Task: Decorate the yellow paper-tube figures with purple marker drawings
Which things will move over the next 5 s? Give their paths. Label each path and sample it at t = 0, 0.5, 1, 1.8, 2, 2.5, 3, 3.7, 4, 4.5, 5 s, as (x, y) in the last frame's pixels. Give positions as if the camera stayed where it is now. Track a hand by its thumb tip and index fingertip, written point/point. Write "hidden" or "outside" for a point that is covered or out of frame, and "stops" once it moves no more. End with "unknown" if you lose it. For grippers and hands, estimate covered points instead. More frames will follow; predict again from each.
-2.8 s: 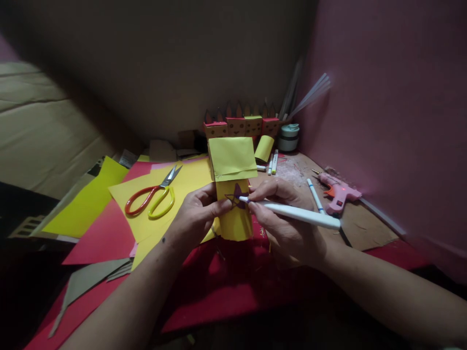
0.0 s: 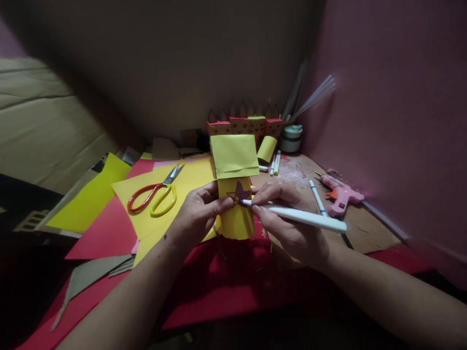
left hand: (242, 200)/(243, 188) (240, 199)/(244, 183) (238, 200)/(244, 183) (240, 199)/(243, 185) (240, 199)/(243, 186) (240, 199)/(244, 187) (241, 201)/(243, 185) (240, 198)/(244, 185) (237, 194)/(245, 185) stops

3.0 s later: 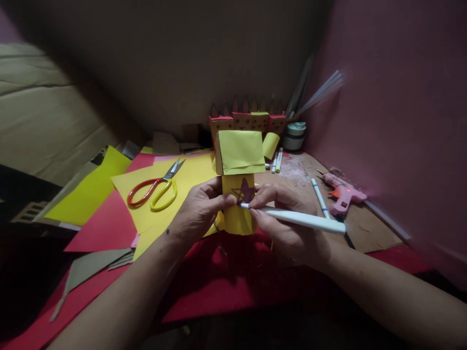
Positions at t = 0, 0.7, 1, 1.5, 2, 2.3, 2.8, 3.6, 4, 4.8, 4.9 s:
left hand: (243, 197)/(246, 181) (242, 194)/(246, 182) (240, 190)/(247, 181) (238, 186)/(248, 180) (240, 187)/(248, 180) stops

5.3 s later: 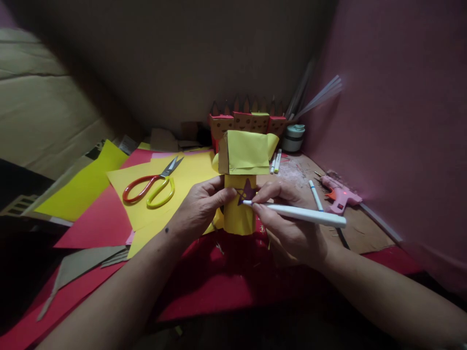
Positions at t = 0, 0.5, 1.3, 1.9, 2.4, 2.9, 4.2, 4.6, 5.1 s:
left hand: (240, 188)/(247, 180) (240, 189)/(247, 178) (240, 188)/(247, 179) (240, 187)/(247, 179) (240, 187)/(247, 179) (241, 188)/(247, 180) (241, 191)/(247, 180) (242, 193)/(247, 180) (242, 198)/(247, 179)

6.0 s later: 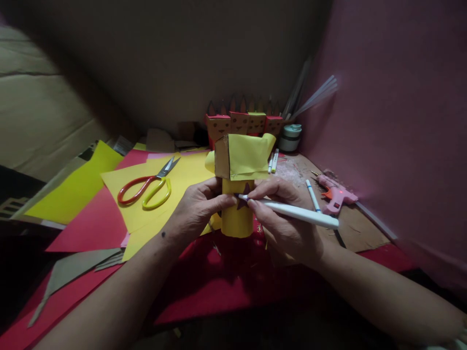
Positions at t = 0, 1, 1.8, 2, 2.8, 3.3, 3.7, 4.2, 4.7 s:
yellow paper-tube figure with purple star: (238, 185) (238, 184) (238, 184) (238, 184) (238, 184) (238, 184) (238, 184) (235, 182) (229, 179)
white marker with purple tip: (289, 210) (295, 211) (292, 210) (295, 209) (292, 209) (297, 209) (296, 208) (309, 205) (305, 201)
left hand: (238, 198)/(243, 181) (238, 198)/(243, 181) (237, 197)/(243, 180) (236, 198)/(243, 180) (237, 197)/(242, 180) (238, 196)/(242, 181) (238, 196)/(243, 179) (236, 191)/(240, 182) (228, 183)/(237, 180)
right hand: (246, 204)/(252, 204) (254, 203)/(259, 208) (250, 202)/(256, 204) (252, 201)/(260, 205) (250, 202)/(255, 203) (255, 200)/(262, 204) (253, 200)/(259, 203) (270, 193)/(269, 197) (269, 190)/(268, 194)

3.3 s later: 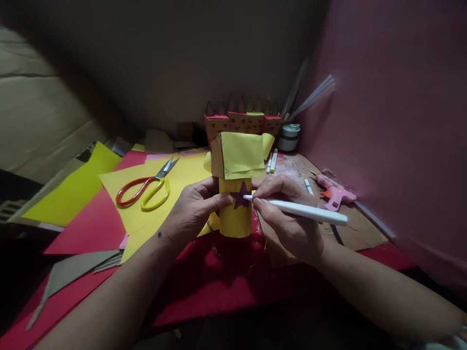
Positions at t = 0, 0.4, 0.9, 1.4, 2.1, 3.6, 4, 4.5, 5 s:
yellow paper-tube figure with purple star: (236, 184) (236, 184) (233, 182) (227, 179) (230, 181) stops
white marker with purple tip: (295, 208) (293, 207) (306, 205) (302, 201) (294, 206) stops
left hand: (236, 196)/(240, 181) (236, 196)/(241, 180) (234, 191)/(238, 182) (225, 183)/(235, 180) (231, 186)/(237, 182) stops
right hand: (253, 200)/(259, 204) (251, 200)/(257, 203) (268, 193)/(266, 197) (266, 190)/(265, 194) (255, 199)/(254, 200) (254, 199)/(259, 202) (254, 202)/(258, 207) stops

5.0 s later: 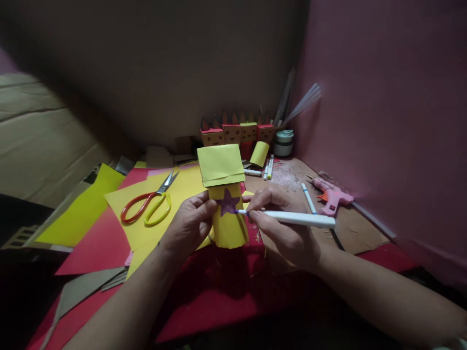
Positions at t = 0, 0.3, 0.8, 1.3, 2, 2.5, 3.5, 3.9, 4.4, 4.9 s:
left hand: (224, 201)/(233, 197) (226, 201)/(233, 197) (226, 201)/(234, 194) (225, 201)/(232, 197) (225, 202)/(233, 198) (222, 201)/(233, 193) (225, 201)/(232, 196) (222, 202)/(232, 187) (220, 201)/(228, 196) (221, 202)/(229, 193)
right hand: (248, 213)/(253, 218) (249, 216)/(254, 222) (249, 215)/(255, 220) (249, 216)/(254, 221) (247, 216)/(252, 221) (254, 212)/(258, 214) (245, 215)/(249, 219) (256, 208)/(257, 209) (252, 209)/(255, 212) (248, 212)/(250, 216)

